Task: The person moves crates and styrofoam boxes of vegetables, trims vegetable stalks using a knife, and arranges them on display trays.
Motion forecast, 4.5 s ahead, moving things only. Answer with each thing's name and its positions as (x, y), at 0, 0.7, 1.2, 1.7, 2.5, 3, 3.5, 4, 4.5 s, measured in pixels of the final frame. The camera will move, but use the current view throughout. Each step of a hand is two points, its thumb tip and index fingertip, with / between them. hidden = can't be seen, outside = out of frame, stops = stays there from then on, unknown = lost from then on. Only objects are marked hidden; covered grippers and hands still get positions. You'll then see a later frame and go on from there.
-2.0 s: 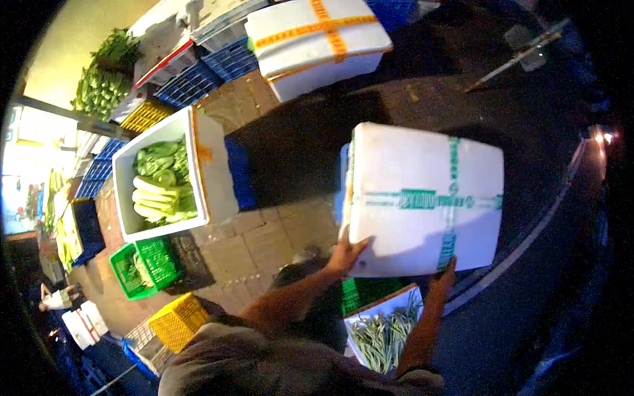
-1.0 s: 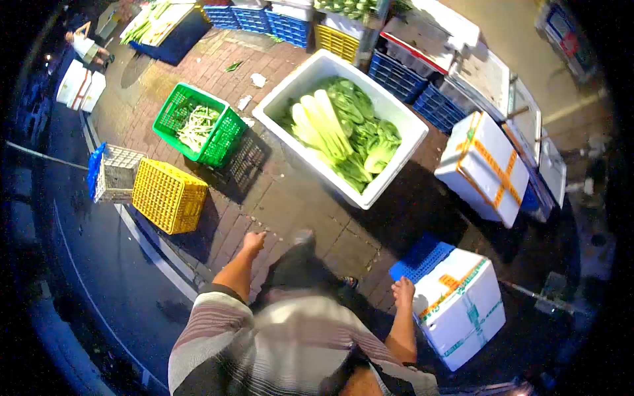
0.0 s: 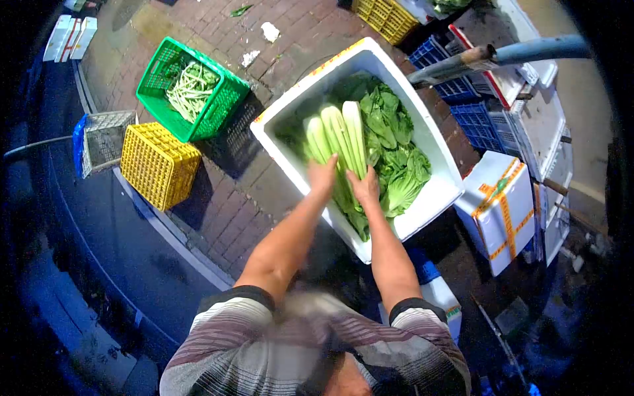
pale green celery head: (321, 148) (346, 149) (299, 123) (152, 98) (82, 108) (72, 80) (83, 22) outside outside
pale green celery head: (340, 147) (370, 152) (349, 126) (196, 72) (101, 95) (88, 70) (99, 16) outside outside
pale green celery head: (356, 141) (384, 153) (378, 128) (215, 54) (103, 75) (91, 51) (105, 1) outside outside
left hand: (337, 156)/(321, 158) (356, 169)/(344, 157) (275, 178)/(295, 126) (114, 165)/(146, 108) (69, 120)/(88, 101) (67, 80)/(84, 68) (80, 13)/(91, 10) unknown
right hand: (348, 172)/(367, 166) (360, 193)/(368, 183) (297, 204)/(336, 179) (187, 180)/(200, 130) (83, 124)/(90, 97) (73, 74)/(82, 55) (93, 3)/(100, 1) outside outside

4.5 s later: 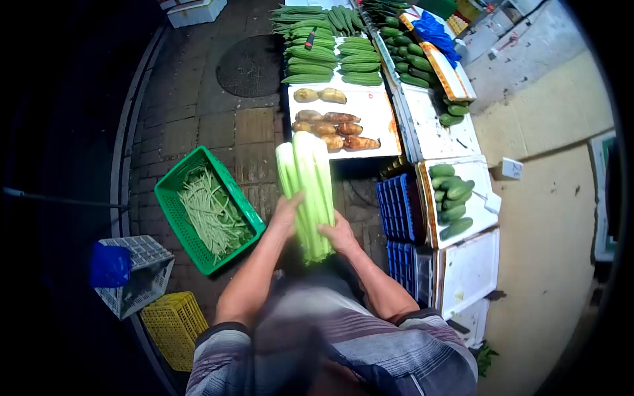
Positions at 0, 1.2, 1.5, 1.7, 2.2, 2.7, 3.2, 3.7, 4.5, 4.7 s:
pale green celery head: (291, 188) (301, 88) (288, 78) (270, 89) (236, 92) (190, 113) (161, 150) (154, 177) (168, 191) (170, 194)
pale green celery head: (309, 193) (335, 134) stops
pale green celery head: (324, 188) (346, 131) stops
knife with black and red handle: (311, 38) (311, 38) (309, 37) (315, 36) (275, 55) (255, 65) (186, 93) (152, 149) (158, 159) (157, 162)
left hand: (303, 191)/(307, 188) (311, 90)/(299, 86) (293, 82)/(283, 78) (274, 95)/(262, 90) (243, 95)/(232, 88) (193, 104)/(181, 105) (175, 146)/(155, 147) (168, 184)/(147, 177) (183, 200)/(163, 190) (186, 207)/(166, 196)
right hand: (318, 227)/(319, 211) (330, 73)/(336, 71) (306, 39)/(315, 39) (310, 40)/(319, 36) (281, 54)/(274, 56) (255, 65)/(249, 68) (184, 92)/(189, 95) (155, 152)/(141, 138) (163, 159)/(147, 154) (162, 165)/(149, 158)

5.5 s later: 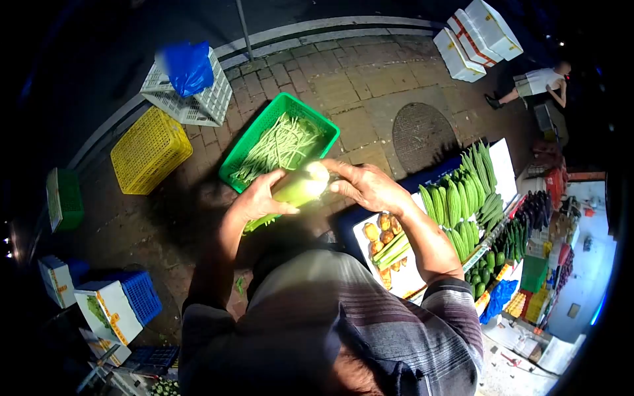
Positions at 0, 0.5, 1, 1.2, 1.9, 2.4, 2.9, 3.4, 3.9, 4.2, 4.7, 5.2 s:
pale green celery head: (295, 188) (288, 194) (268, 191) (264, 191) (267, 178) (271, 167) (278, 162) (261, 166) (251, 174) (253, 183) (272, 187) (279, 202)
knife with black and red handle: (332, 176) (321, 173) (292, 176) (289, 174) (303, 160) (335, 188) (325, 211) (277, 159) (291, 168) (297, 178) (290, 156) (302, 155)
left hand: (295, 213)/(293, 182) (290, 214)/(287, 187) (269, 213)/(264, 181) (265, 213)/(260, 183) (266, 200)/(259, 168) (238, 183)/(240, 185) (266, 141)/(267, 134) (270, 158)/(267, 153) (257, 171)/(251, 167) (263, 172)/(263, 165) (287, 167)/(289, 161) (285, 178)/(292, 173)
right hand: (335, 187)/(326, 162) (327, 181)/(318, 163) (295, 186)/(290, 162) (291, 183)/(285, 160) (289, 168)/(296, 144) (328, 176)/(323, 169) (317, 194)/(310, 203) (281, 166)/(285, 159) (290, 171)/(291, 169) (291, 183)/(294, 179) (293, 162)/(293, 142) (303, 158)/(301, 149)

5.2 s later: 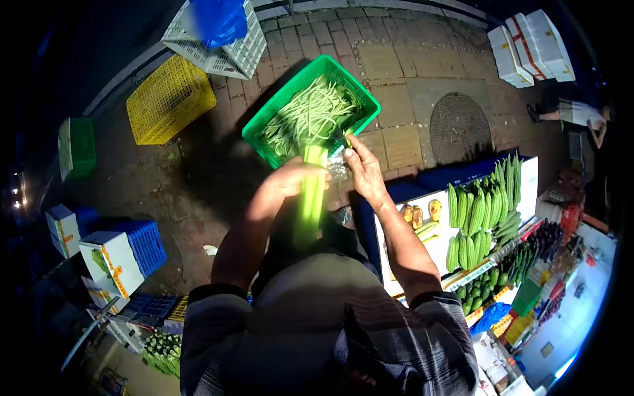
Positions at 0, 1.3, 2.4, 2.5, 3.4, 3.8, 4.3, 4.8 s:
pale green celery head: (311, 196) (313, 201) (416, 273) (412, 276) (407, 266) stops
pale green celery head: (425, 229) (425, 229) (443, 252) (435, 247) (440, 246) (470, 252) (454, 227) (414, 232)
knife with black and red handle: (347, 146) (350, 157) hidden hidden (415, 283) (493, 306) (494, 391) outside
left hand: (323, 169)/(330, 163) (341, 180)/(342, 173) (444, 246)/(438, 244) (438, 239)/(433, 237) (442, 241)/(444, 231) (468, 244)/(472, 227) (459, 193)/(463, 171) (414, 184)/(426, 145)
right hand: (347, 151)/(346, 138) (352, 162)/(354, 149) (422, 285)/(424, 280) (415, 285)/(418, 282) (414, 281)/(411, 281) (498, 307)/(497, 303) unknown

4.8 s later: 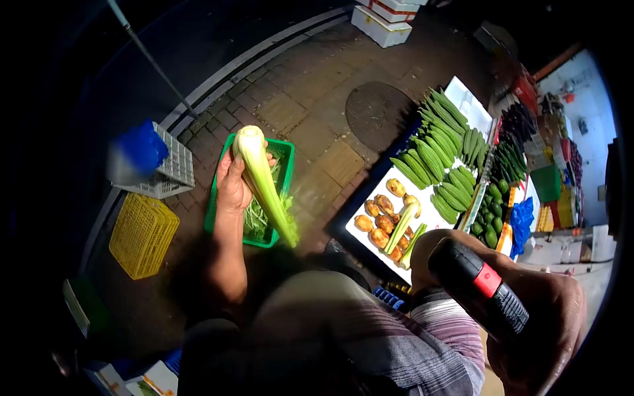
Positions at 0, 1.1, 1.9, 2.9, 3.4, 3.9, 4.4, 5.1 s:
pale green celery head: (265, 183) (219, 250) (184, 232) (177, 219) (174, 209) (175, 206) stops
knife with black and red handle: (481, 285) (275, 192) (270, 198) (273, 195) (275, 191) (275, 192) (284, 183) (272, 177)
left hand: (238, 156)/(250, 134) (251, 193)/(263, 167) (243, 207)/(261, 175) (251, 195)/(266, 177) (257, 192)/(268, 172) (261, 193)/(266, 173) (257, 191)/(264, 173) (248, 190)/(249, 169)
right hand: outside/(521, 383) (274, 203)/(278, 165) (269, 210)/(270, 173) (277, 200)/(277, 175) (277, 199)/(279, 166) (272, 201)/(277, 163) (278, 194)/(277, 168) (271, 185)/(264, 162)

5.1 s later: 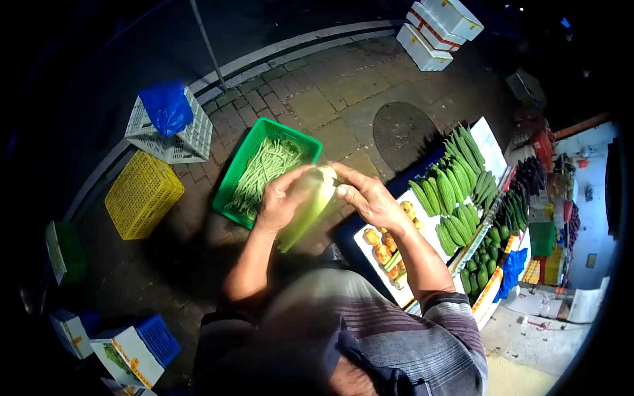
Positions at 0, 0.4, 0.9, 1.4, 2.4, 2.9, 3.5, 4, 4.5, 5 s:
pale green celery head: (308, 206) (294, 206) (267, 211) (263, 211) (262, 219) (265, 219) (267, 221) (257, 215) (268, 200) (281, 199)
knife with black and red handle: (339, 182) (319, 177) (290, 176) (289, 166) (288, 187) (292, 192) (293, 190) (308, 191) (300, 208) (309, 205)
left hand: (311, 189)/(312, 168) (293, 192)/(291, 171) (266, 192)/(269, 173) (251, 186)/(265, 172) (258, 187)/(274, 180) (261, 193)/(274, 181) (266, 191)/(278, 185) (242, 171)/(265, 172) (247, 156)/(267, 151) (254, 154)/(271, 152)
right hand: (339, 191)/(332, 166) (323, 186)/(315, 166) (297, 187)/(287, 167) (294, 180)/(292, 156) (291, 196)/(285, 173) (290, 201)/(285, 178) (298, 194)/(289, 177) (290, 166)/(288, 164) (281, 189)/(281, 190) (292, 190)/(292, 191)

